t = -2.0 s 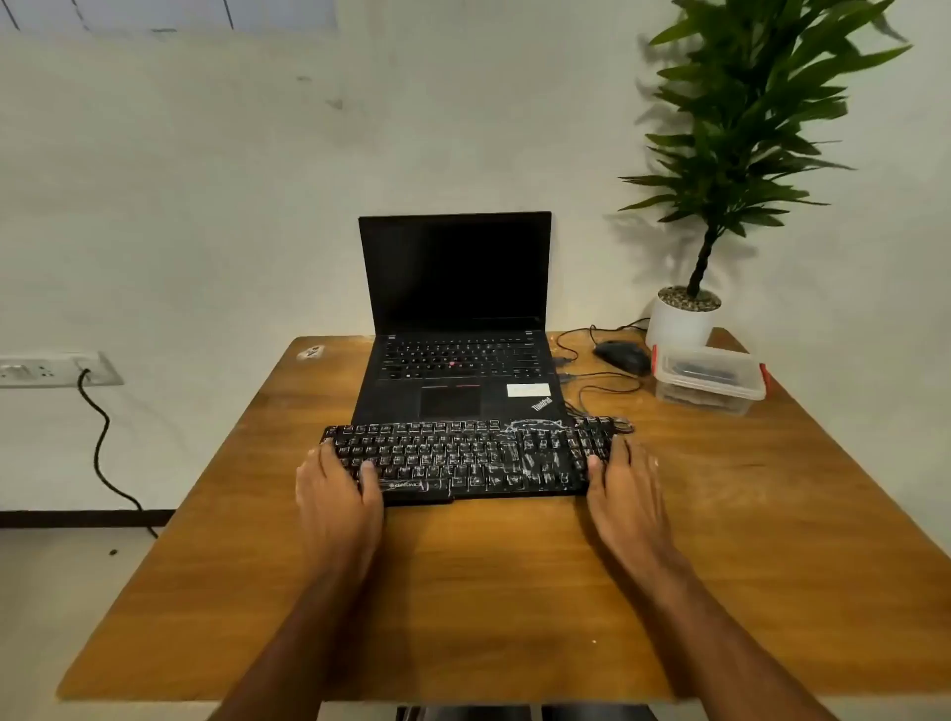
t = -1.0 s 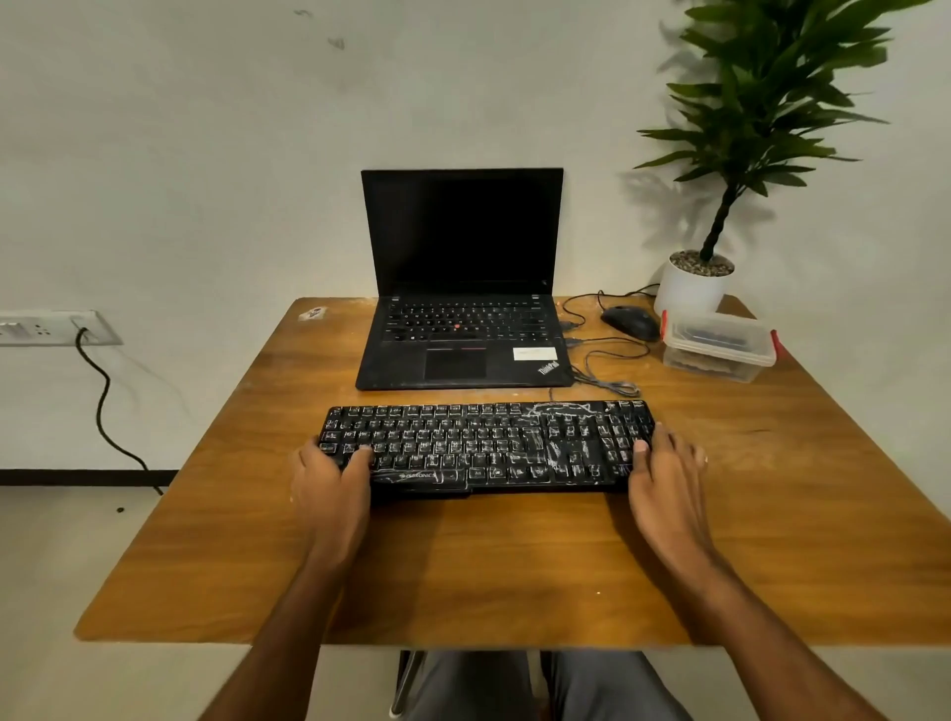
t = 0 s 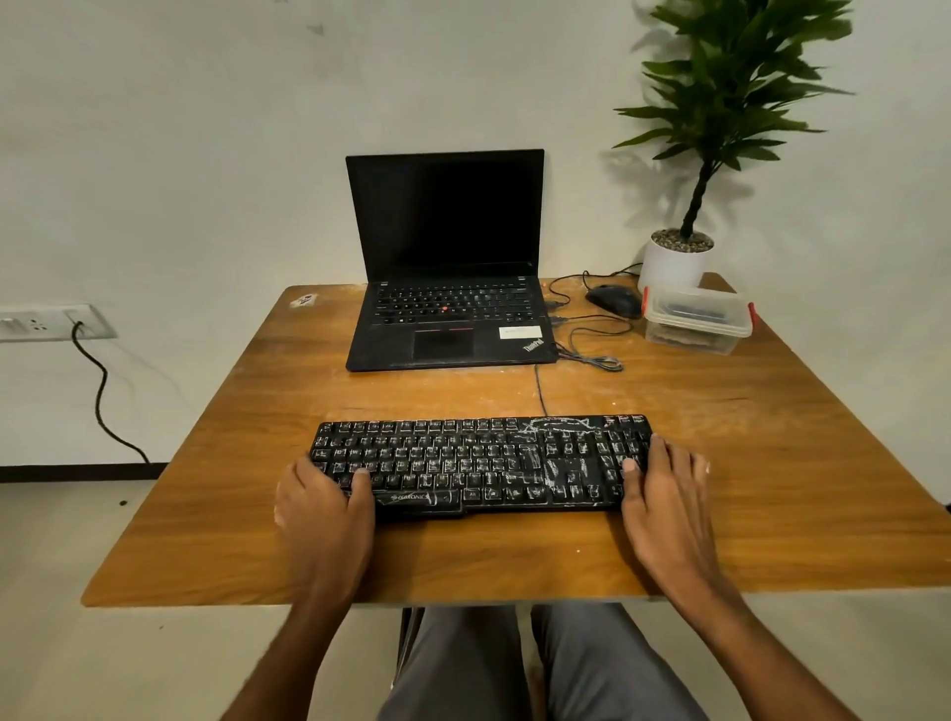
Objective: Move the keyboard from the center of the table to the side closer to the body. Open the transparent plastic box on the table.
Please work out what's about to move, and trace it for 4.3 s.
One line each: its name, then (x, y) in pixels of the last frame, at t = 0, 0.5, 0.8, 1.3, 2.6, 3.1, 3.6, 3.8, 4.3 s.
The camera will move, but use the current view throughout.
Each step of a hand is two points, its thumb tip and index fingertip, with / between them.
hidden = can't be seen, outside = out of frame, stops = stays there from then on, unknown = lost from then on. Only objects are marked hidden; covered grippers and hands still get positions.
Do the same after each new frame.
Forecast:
black external keyboard: (481, 464) (508, 448) stops
transparent plastic box with red clips: (694, 327) (694, 327) (694, 327) (692, 317) (768, 421) (776, 432) (779, 433) (787, 431) (788, 422)
transparent plastic lid: (697, 308) (697, 308) (697, 308) (698, 304) (781, 401) (792, 410) (797, 411) (807, 408) (847, 323)
black cleaning brush: hidden hidden hidden (704, 303) (774, 410) (783, 422) stops
left hand: (359, 472)/(320, 464) (463, 408)/(420, 371) (568, 361)/(529, 321) (655, 309)/(626, 288) (722, 408)/(708, 381) (704, 391)/(706, 400) (685, 392)/(689, 399) (704, 380)/(702, 387) (728, 321)/(724, 311)
right hand: (630, 471)/(657, 444) (631, 416)/(656, 385) (687, 373)/(712, 345) (733, 319)/(759, 302) (833, 428)/(858, 405) (862, 422)/(855, 419) (871, 441)/(861, 440) (870, 424)/(864, 427) (911, 347)/(919, 333)

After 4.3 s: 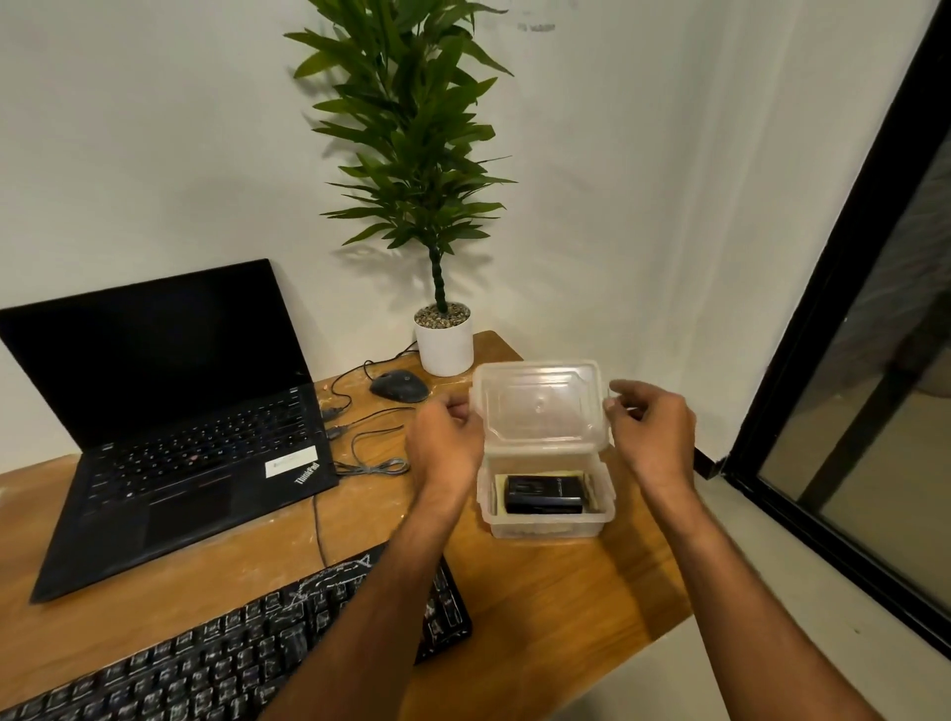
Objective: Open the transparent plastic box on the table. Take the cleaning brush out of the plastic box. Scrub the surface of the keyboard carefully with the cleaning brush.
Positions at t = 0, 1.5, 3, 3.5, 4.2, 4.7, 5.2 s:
transparent plastic lid: (539, 406) (534, 426) stops
black cleaning brush: (544, 495) (542, 485) (533, 454) (511, 458) (341, 483) (88, 620) outside
left hand: (472, 407)/(468, 396) (538, 505)/(543, 475) (531, 454)/(524, 406) (514, 468)/(509, 421) (357, 509)/(337, 452) (116, 679)/(102, 592) outside
right hand: (612, 395)/(615, 379) (540, 507)/(536, 480) (527, 449)/(509, 438) (501, 439)/(493, 446) (358, 473)/(361, 473) (115, 595)/(133, 579) outside

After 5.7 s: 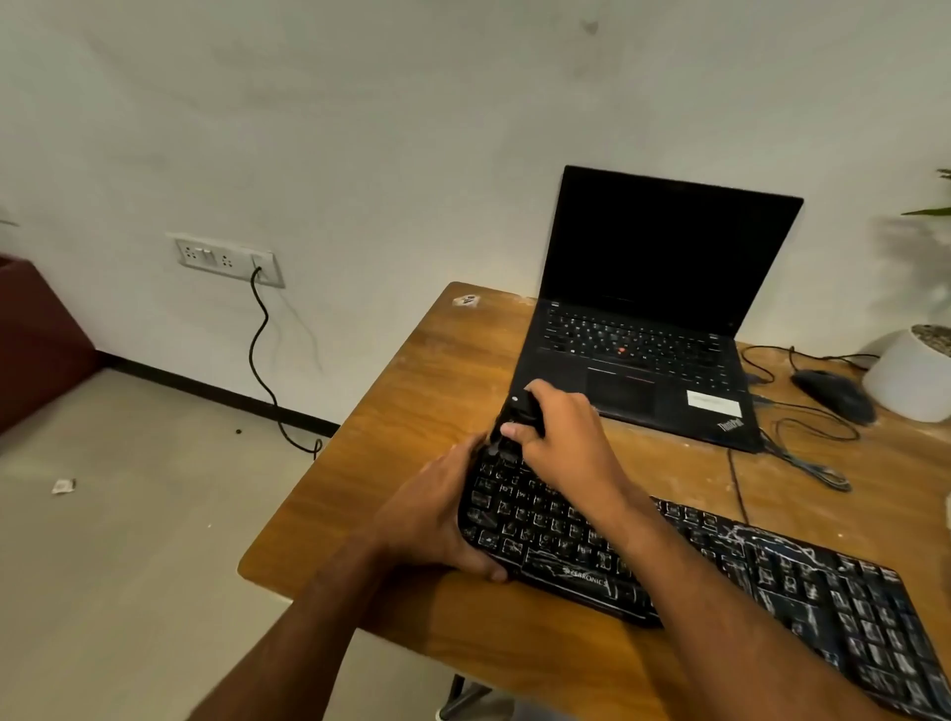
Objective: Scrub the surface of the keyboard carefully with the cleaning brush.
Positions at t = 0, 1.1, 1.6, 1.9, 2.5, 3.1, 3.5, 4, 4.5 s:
black cleaning brush: (517, 421) (521, 415) (513, 425) (506, 427) (514, 427) (515, 413) (501, 422) (508, 434) (493, 434)
right hand: (500, 424)/(518, 409) (509, 417)/(524, 402) (494, 430)/(509, 413) (493, 433)/(506, 418) (496, 428)/(515, 416) (501, 416)/(517, 401) (486, 422)/(499, 406) (489, 440)/(501, 421) (479, 438)/(490, 424)

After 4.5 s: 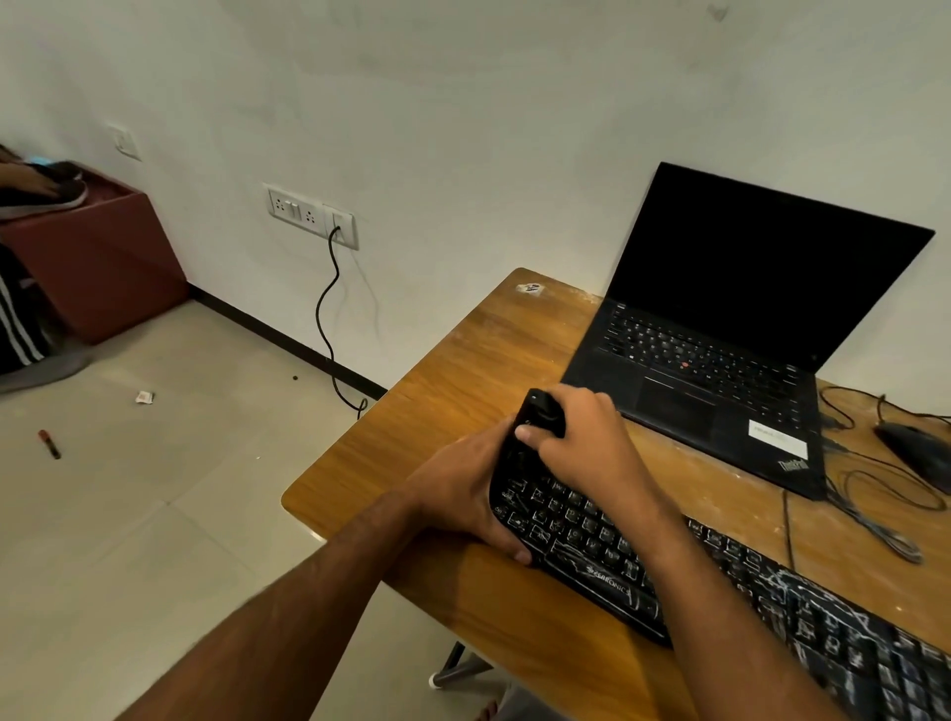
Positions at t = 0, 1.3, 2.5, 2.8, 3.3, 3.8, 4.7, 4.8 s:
black cleaning brush: (536, 425) (546, 425) (545, 454) (540, 454) (540, 443) (528, 464) (582, 439) (589, 434)
left hand: (526, 551)/(537, 419) (526, 553)/(533, 420) (529, 551)/(534, 418) (523, 548)/(538, 430) (516, 544)/(537, 431) (519, 545)/(539, 432) (544, 561)/(554, 429) (543, 562)/(550, 427)
right hand: (522, 426)/(536, 414) (528, 422)/(545, 411) (527, 454)/(537, 439) (518, 454)/(533, 442) (519, 441)/(535, 431) (512, 468)/(521, 451) (569, 426)/(586, 431) (576, 419)/(597, 423)

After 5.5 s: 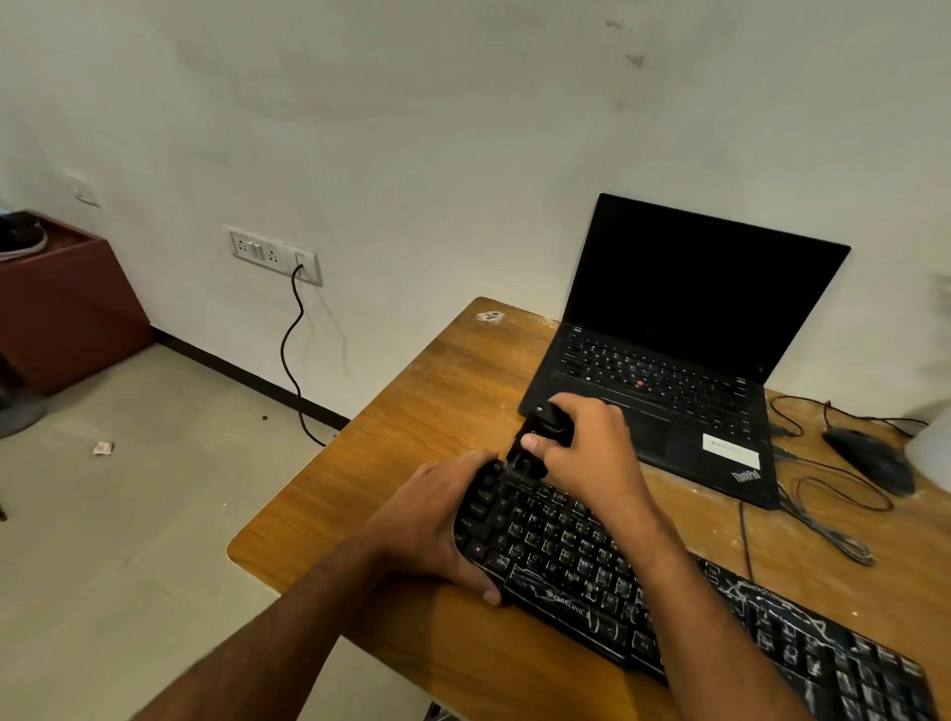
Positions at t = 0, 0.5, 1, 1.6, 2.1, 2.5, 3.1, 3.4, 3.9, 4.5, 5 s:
black cleaning brush: (539, 440) (553, 447) (556, 449) (564, 464) (568, 451) (565, 444) (541, 467) (542, 462) (540, 465) (544, 460) (533, 469)
right hand: (522, 440)/(537, 431) (534, 447)/(549, 435) (536, 446)/(551, 435) (545, 466)/(560, 449) (554, 449)/(569, 434) (547, 449)/(563, 438) (523, 470)/(537, 458) (523, 464)/(539, 451) (519, 470)/(535, 455) (527, 457)/(542, 446) (517, 469)/(530, 454)

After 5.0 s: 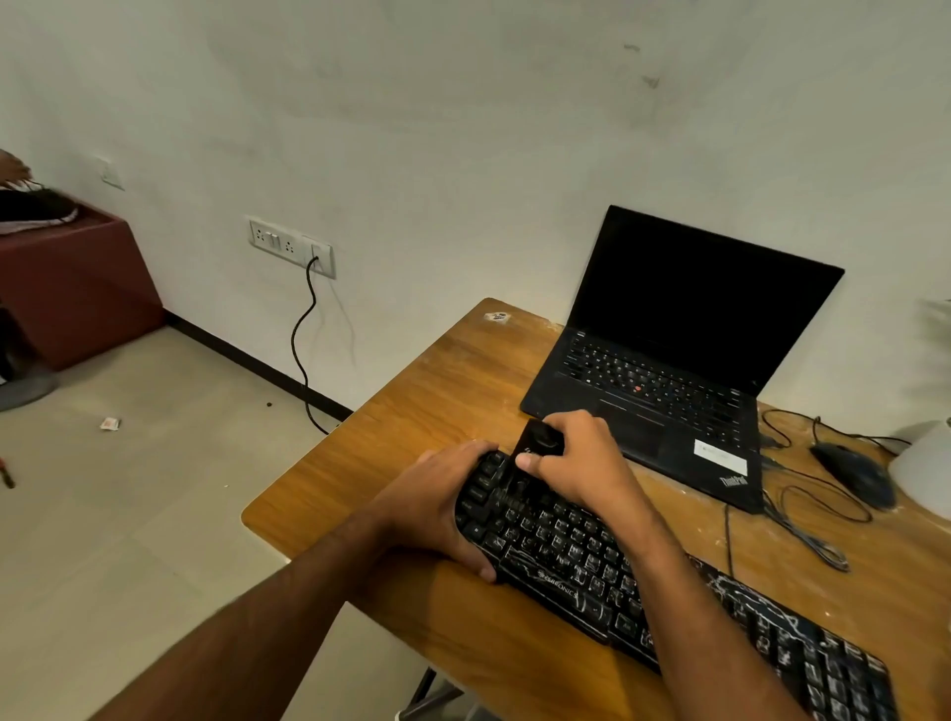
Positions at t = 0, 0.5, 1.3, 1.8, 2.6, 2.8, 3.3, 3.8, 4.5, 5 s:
black cleaning brush: (532, 458) (542, 464) (534, 473) (532, 464) (528, 480) (531, 492) (524, 482) (506, 500) (519, 485) (576, 469)
left hand: (497, 572)/(506, 448) (496, 571)/(507, 448) (496, 571)/(506, 449) (496, 569)/(505, 447) (496, 569)/(506, 448) (496, 570)/(504, 450) (497, 568)/(505, 449) (495, 567)/(505, 451) (496, 567)/(505, 452) (508, 585)/(526, 450)
right hand: (517, 458)/(530, 444) (528, 461)/(541, 448) (520, 468)/(532, 457) (517, 459)/(530, 450) (511, 476)/(519, 468) (516, 486)/(522, 474) (507, 477)/(514, 465) (486, 504)/(492, 488) (501, 481)/(513, 469) (559, 467)/(576, 458)

